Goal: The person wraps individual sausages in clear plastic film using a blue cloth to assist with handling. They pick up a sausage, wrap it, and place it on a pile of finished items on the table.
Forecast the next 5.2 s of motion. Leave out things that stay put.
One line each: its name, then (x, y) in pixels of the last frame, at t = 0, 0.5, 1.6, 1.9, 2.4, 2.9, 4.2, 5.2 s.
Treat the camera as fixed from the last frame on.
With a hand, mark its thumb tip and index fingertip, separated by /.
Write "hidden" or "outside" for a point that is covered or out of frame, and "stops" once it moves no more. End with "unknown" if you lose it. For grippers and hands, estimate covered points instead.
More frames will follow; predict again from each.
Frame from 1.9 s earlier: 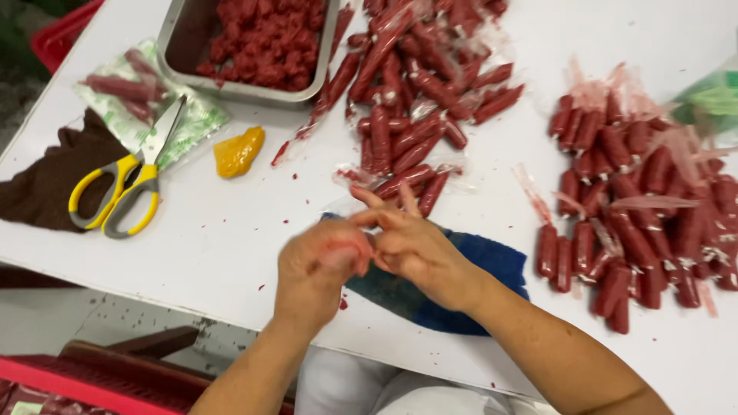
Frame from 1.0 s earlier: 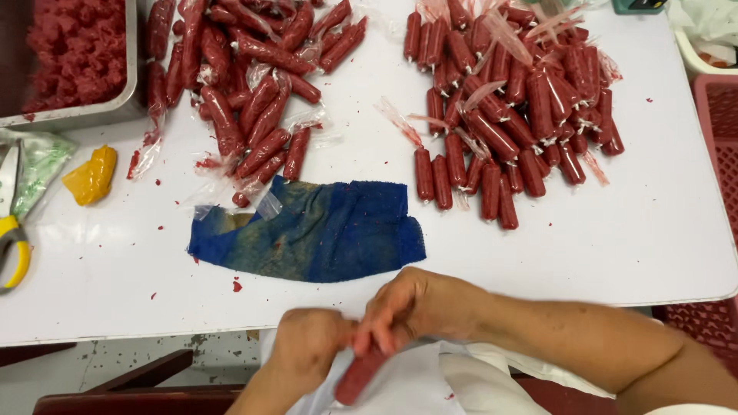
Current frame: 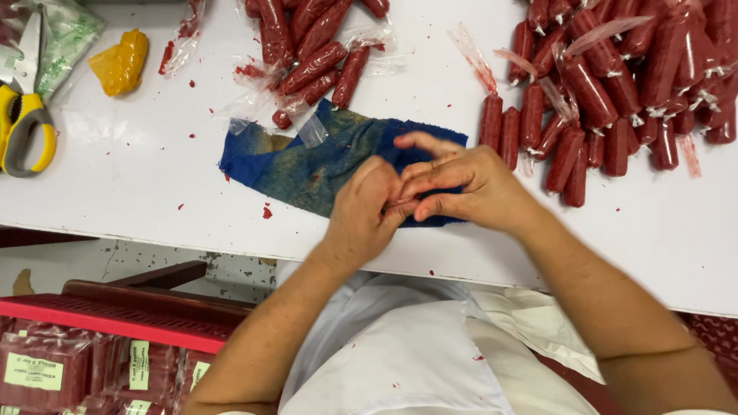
red sausage in clear film: (404, 194) (433, 194) (476, 38) stops
red sausage in clear film: (351, 76) (351, 76) (405, 179) (377, 205) (355, 224) (236, 183) (377, 188) (404, 199)
left hand: (426, 201)/(399, 194) (440, 192)/(449, 193) (412, 186)/(413, 182) (399, 204)/(403, 215) (383, 231)/(380, 235) (277, 179)/(288, 143) (341, 264)/(363, 258) (407, 220)/(399, 180)
right hand: (408, 217)/(399, 196) (404, 191)/(421, 186) (483, 84)/(517, 15) (421, 195)/(386, 169) (373, 199)/(385, 202) (279, 108)/(296, 108) (363, 242)/(354, 239) (405, 204)/(395, 210)

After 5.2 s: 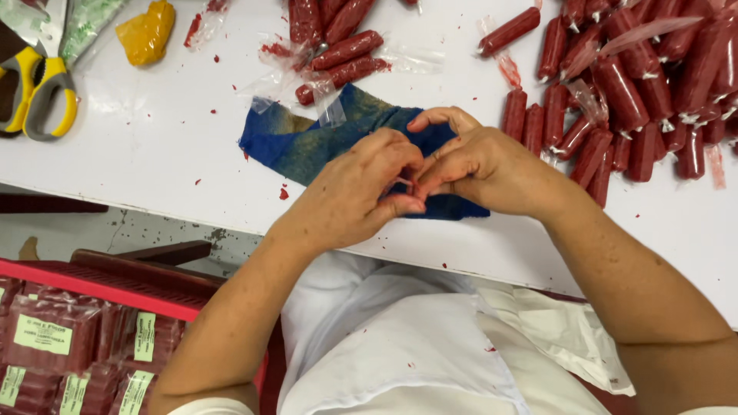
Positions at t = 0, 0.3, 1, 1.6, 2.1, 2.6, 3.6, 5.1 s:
red sausage in clear film: (424, 184) (409, 169) (414, 171) (432, 164) (537, 35) stops
red sausage in clear film: (346, 50) (346, 50) (346, 50) (353, 42) (359, 35) (386, 198) (384, 205) (407, 212)
left hand: (427, 205)/(421, 165) (426, 207)/(418, 185) (390, 164)/(391, 183) (411, 39)/(405, 58) (367, 59)/(362, 39) (371, 210)/(353, 141) (362, 253)/(368, 267) (395, 205)/(403, 210)
right hand: (424, 191)/(414, 196) (424, 180)/(419, 172) (404, 182)/(415, 140) (421, 140)/(406, 149) (390, 247)/(370, 227) (380, 167)/(366, 180) (358, 258)/(356, 253) (411, 199)/(403, 218)

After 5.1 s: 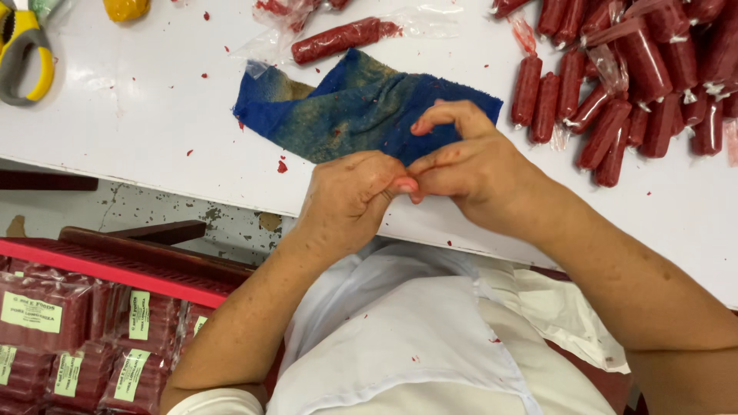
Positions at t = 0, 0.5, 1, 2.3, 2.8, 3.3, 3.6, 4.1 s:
red sausage in clear film: (417, 184) (409, 157) (416, 165) (531, 40) stops
red sausage in clear film: (337, 39) (337, 39) (337, 39) (327, 110) (286, 97) (154, 77) outside (391, 156)
left hand: (405, 178)/(412, 184) (429, 196)/(390, 154) (406, 162)/(416, 158) (356, 132)/(345, 42) (309, 115)/(309, 53) (166, 64)/(196, 75) outside (351, 210)/(371, 221)
right hand: (420, 172)/(411, 192) (413, 154)/(417, 142) (395, 163)/(402, 158) (352, 81)/(355, 97) (324, 82)/(287, 82) unknown

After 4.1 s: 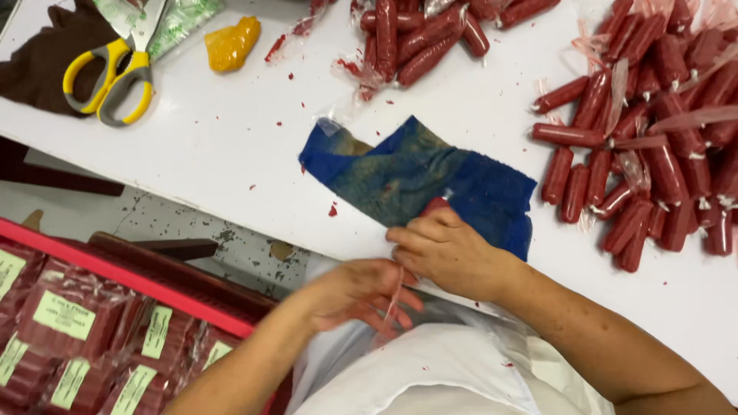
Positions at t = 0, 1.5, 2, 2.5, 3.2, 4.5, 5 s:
red sausage in clear film: (431, 214) (446, 216) (472, 243) (603, 171) stops
red sausage in clear film: (386, 38) (386, 38) (386, 38) (386, 38) (436, 160) (426, 353) (423, 174)
left hand: (388, 258)/(403, 271) (444, 248)/(425, 206) (479, 172)/(468, 183) (359, 75)/(367, 74) (419, 115)/(416, 59) (448, 301)/(442, 300) (437, 202)/(439, 215)
right hand: (415, 252)/(404, 254) (437, 216)/(445, 202) (464, 218)/(457, 215) (455, 125)/(463, 71) (442, 137)/(411, 106) (466, 327)/(461, 323) (442, 204)/(441, 199)

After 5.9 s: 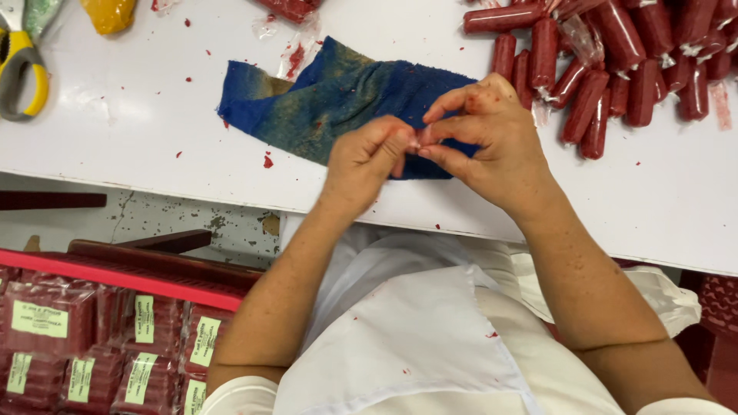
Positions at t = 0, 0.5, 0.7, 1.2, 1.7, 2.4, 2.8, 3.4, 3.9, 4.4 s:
red sausage in clear film: (404, 152) (409, 127) (397, 120) (393, 121) (392, 136) (375, 135) (367, 128) (404, 122) hidden hidden
red sausage in clear film: (286, 7) (286, 7) (286, 7) (286, 7) (286, 7) (286, 7) (286, 7) outside outside (353, 120)
left hand: (403, 126)/(410, 146) (415, 117)/(409, 104) (395, 119)/(394, 113) (377, 124)/(380, 118) (386, 119)/(381, 100) (355, 124)/(371, 113) (344, 125)/(356, 107) (277, 10)/outside (293, 16)/(284, 7) (365, 135)/(375, 113)
right hand: (418, 145)/(421, 142) (420, 127)/(417, 125) (412, 126)/(408, 119) (391, 107)/(396, 105) (383, 116)/(389, 118) (370, 130)/(361, 120) (352, 127)/(348, 126) (395, 91)/(386, 106) (521, 10)/outside outside

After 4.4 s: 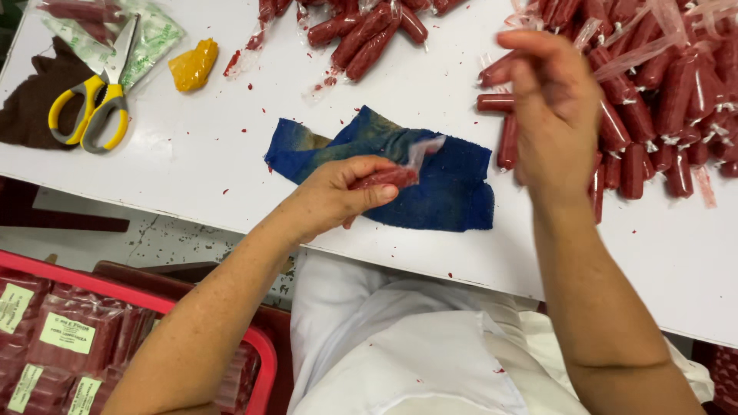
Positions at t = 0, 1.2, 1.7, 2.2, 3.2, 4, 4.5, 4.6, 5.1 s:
red sausage in clear film: (385, 179) (295, 150) (233, 109) (144, 102) (379, 201) (372, 215) (401, 201) (403, 201) (411, 187)
left hand: (394, 192)/(402, 174) (339, 169)/(332, 136) (266, 114)/(276, 82) (194, 100)/(200, 99) (375, 279)/(383, 282) (408, 221)/(416, 237) (416, 218)/(403, 199) (420, 217)/(400, 201) (409, 195)/(416, 187)
right hand: (502, 74)/(492, 55) (309, 140)/(319, 141) (255, 80)/(256, 84) outside (384, 243)/(379, 255) (414, 211)/(411, 212) (413, 208)/(406, 212) (417, 207)/(401, 207) (401, 199)/(412, 169)

